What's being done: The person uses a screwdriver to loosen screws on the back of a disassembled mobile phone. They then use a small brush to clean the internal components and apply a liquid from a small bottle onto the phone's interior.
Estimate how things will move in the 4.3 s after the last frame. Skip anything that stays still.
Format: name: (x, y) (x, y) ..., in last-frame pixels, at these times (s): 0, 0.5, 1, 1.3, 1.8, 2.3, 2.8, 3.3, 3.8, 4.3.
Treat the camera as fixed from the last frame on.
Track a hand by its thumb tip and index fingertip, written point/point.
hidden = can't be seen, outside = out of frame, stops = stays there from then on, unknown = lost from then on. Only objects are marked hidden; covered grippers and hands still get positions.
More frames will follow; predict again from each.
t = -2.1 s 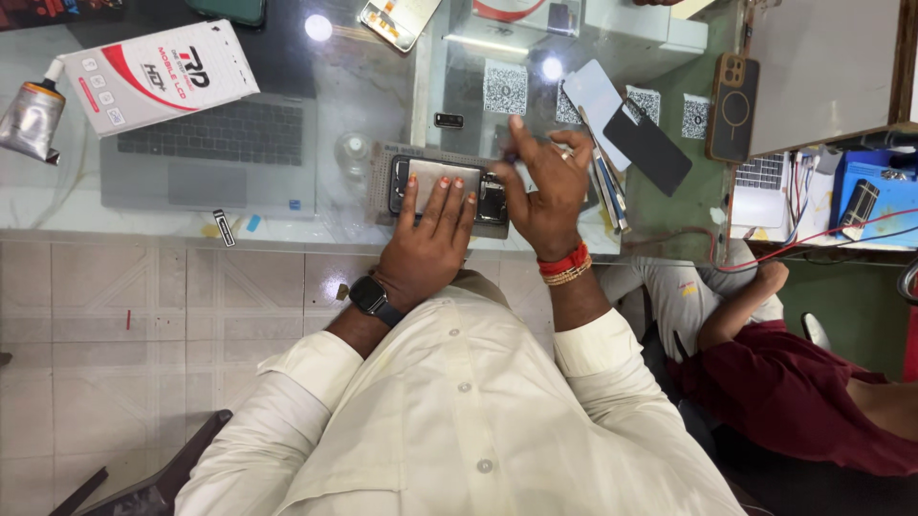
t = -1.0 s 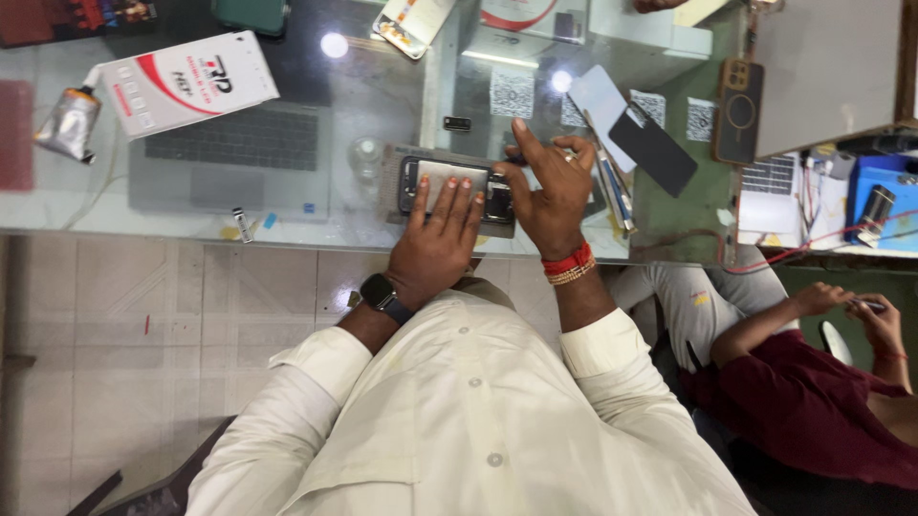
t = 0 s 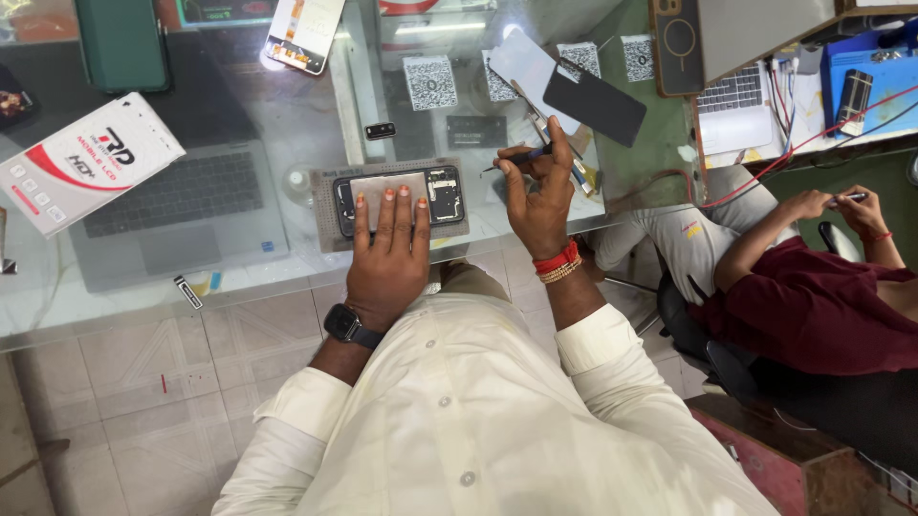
dark blue precision screwdriver: (528, 155) (530, 154) (407, 200) (389, 199) (384, 195) (382, 197) hidden hidden hidden hidden
left hand: (416, 232)/(419, 201) (419, 233)/(421, 200) (433, 237)/(424, 205) (441, 234)/(430, 206) (443, 232)/(429, 204) (442, 232)/(431, 207) (444, 243)/(433, 214) (444, 237)/(431, 205) (442, 237)/(425, 202) (438, 243)/(422, 200)
right hand: (508, 164)/(553, 120) (511, 164)/(561, 120) (399, 215)/(417, 153) (385, 212)/(389, 162) (378, 210)/(378, 159) (376, 210)/(373, 163) (352, 239)/(337, 205) (349, 235)/(328, 200) (354, 230)/(327, 203) (334, 248)/(305, 213)

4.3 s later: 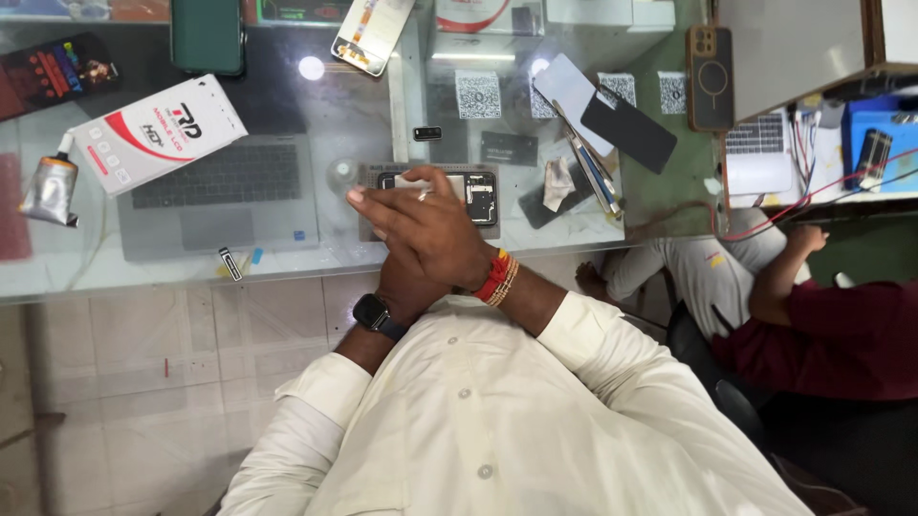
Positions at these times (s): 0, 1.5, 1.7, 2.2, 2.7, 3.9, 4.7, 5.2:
dark blue precision screwdriver: hidden (544, 195) (544, 192) (553, 189) (546, 197) (554, 202) (521, 186) (497, 178)
left hand: (465, 248)/(454, 204) (448, 235)/(453, 203) (449, 236)/(454, 203) (450, 238)/(456, 203) (452, 238)/(457, 203) (482, 263)/(487, 235) (472, 258)/(467, 232) (469, 260)/(464, 232)
right hand: (373, 237)/(354, 198) (529, 196)/(566, 168) (527, 193)/(565, 166) (537, 191)/(582, 161) (525, 201)/(581, 167) (535, 205)/(595, 171) (499, 192)/(554, 149) (479, 188)/(530, 138)

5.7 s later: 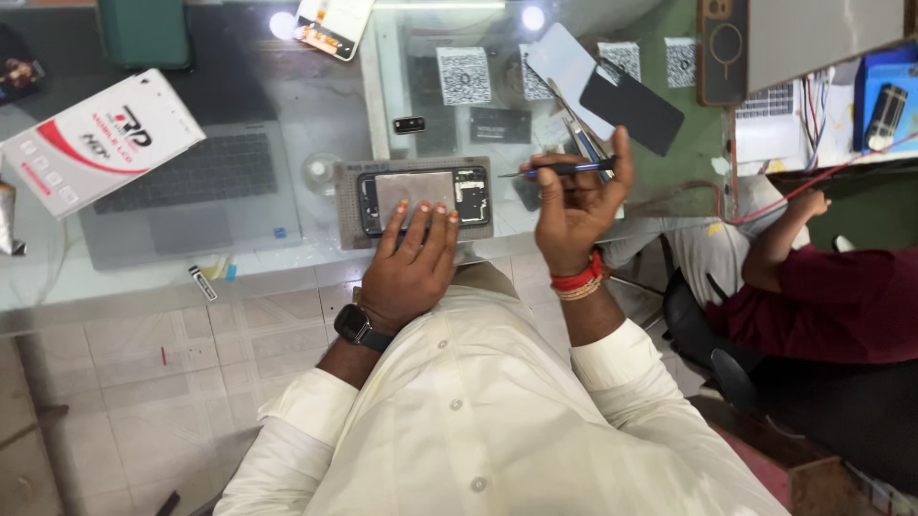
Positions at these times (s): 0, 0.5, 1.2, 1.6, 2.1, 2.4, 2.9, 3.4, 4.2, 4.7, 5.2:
dark blue precision screwdriver: (567, 168) (416, 189) (390, 199) (423, 182) (415, 177) (417, 178) (418, 177) (456, 161) (467, 167) (464, 182) (457, 193)
left hand: (452, 251)/(452, 215) (419, 244)/(420, 221) (424, 263)/(426, 243) (452, 251)/(452, 226) (459, 246)/(456, 225) (459, 246)/(457, 228) (460, 245)/(458, 227) (464, 274)/(445, 235) (399, 213)/(413, 208) stops
right hand: (546, 171)/(622, 131) (396, 213)/(417, 151) (382, 223)/(382, 174) (412, 195)/(431, 143) (402, 190)/(415, 143) (404, 190)/(416, 141) (405, 188)/(417, 139) (438, 169)/(479, 109) (448, 176)/(484, 113) (443, 196)/(480, 134) (435, 203)/(471, 147)

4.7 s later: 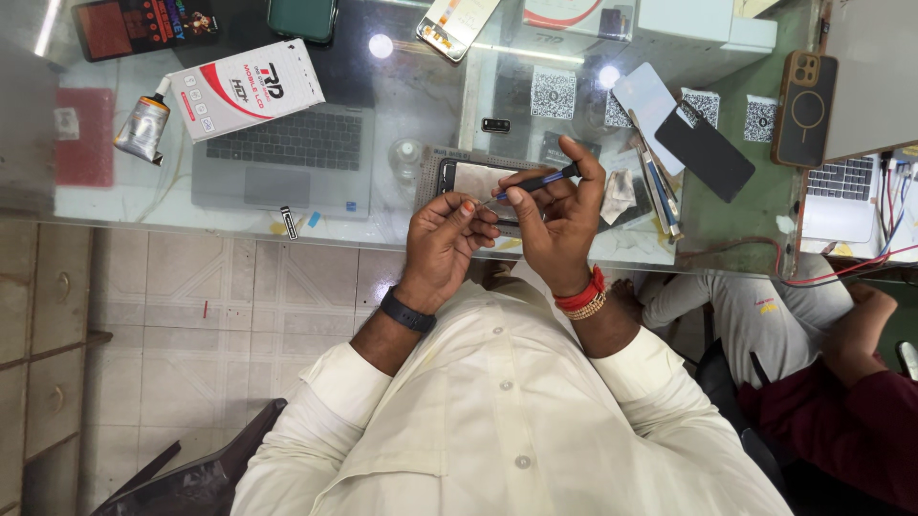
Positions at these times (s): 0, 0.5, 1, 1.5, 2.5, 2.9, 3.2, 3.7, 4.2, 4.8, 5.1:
dark blue precision screwdriver: (536, 182) (530, 188) (528, 183) (520, 178) (491, 176) (490, 176) (493, 175) (492, 178) (488, 179) (497, 170) (493, 173)
left hand: (468, 203)/(477, 206) (467, 206)/(476, 207) (466, 204)/(477, 204) (427, 198)/(421, 180) (438, 216)/(428, 174) (438, 215)/(429, 173) (438, 215)/(429, 176) (438, 217)/(430, 175) (439, 217)/(431, 175) (439, 217)/(438, 199) (441, 215)/(442, 195)
right hand: (515, 191)/(562, 140) (506, 196)/(553, 148) (505, 192)/(550, 141) (500, 188)/(543, 137) (476, 183)/(506, 138) (475, 184)/(504, 138) (478, 182)/(507, 135) (479, 184)/(507, 139) (476, 188)/(501, 141) (485, 175)/(518, 126) (480, 179)/(512, 131)

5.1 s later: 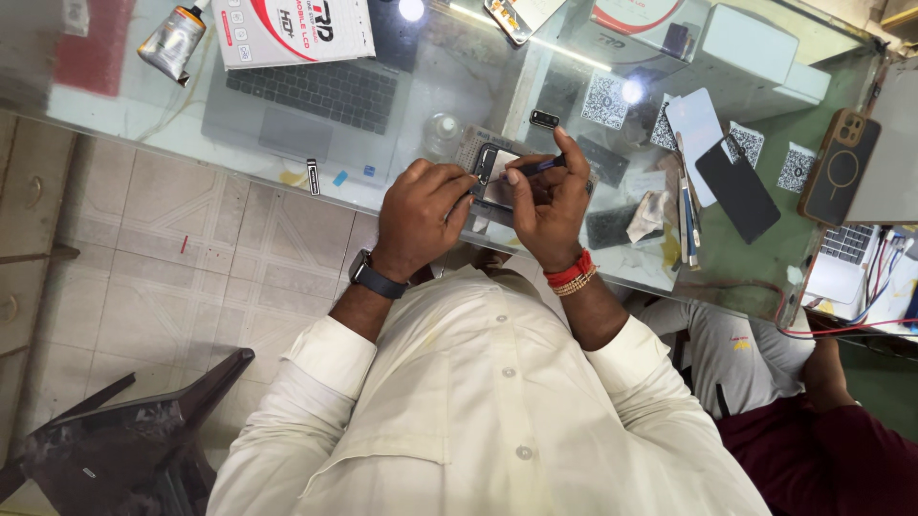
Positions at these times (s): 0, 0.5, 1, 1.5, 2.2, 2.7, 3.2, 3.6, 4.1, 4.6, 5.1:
dark blue precision screwdriver: (531, 168) (533, 168) (527, 166) (525, 167) (528, 169) (527, 170) (524, 171) (512, 175) (496, 176) hidden hidden
left hand: (469, 199)/(475, 179) (471, 198)/(475, 177) (473, 201)/(475, 179) (473, 202)/(476, 185) (475, 202)/(476, 184) (474, 201)/(474, 184) (475, 201)/(474, 184) (473, 201)/(474, 184) (488, 216)/(483, 201) (541, 257)/(539, 241) (517, 234)/(527, 219)
right hand: (515, 171)/(562, 129) (516, 170)/(565, 128) (511, 170)/(557, 128) (509, 171)/(555, 129) (512, 172)/(558, 131) (510, 173)/(557, 131) (509, 175)/(554, 134) (498, 179)/(529, 138) (487, 188)/(497, 141) (482, 189)/(486, 148) (494, 178)/(500, 140)

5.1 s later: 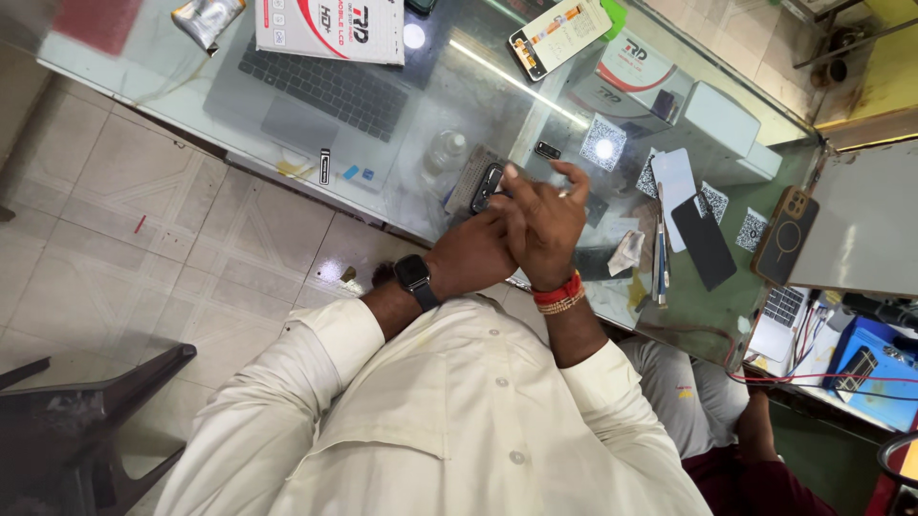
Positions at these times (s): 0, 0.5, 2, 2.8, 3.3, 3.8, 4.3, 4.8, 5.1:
left hand: (504, 255)/(515, 242) (508, 252)/(521, 235) (518, 297)/(530, 213) (517, 312)/(534, 217) (497, 301)/(534, 219) (488, 289)/(522, 214) (516, 301)/(527, 211) (504, 238)/(547, 207) (512, 280)/(536, 208)
right hand: (497, 196)/(512, 160) (503, 196)/(509, 163) (617, 225)/(630, 225) (557, 279)/(558, 282) (471, 284)/(469, 281) (531, 245)/(552, 209) (530, 236)/(551, 198) (490, 281)/(513, 241) (481, 294)/(495, 255)

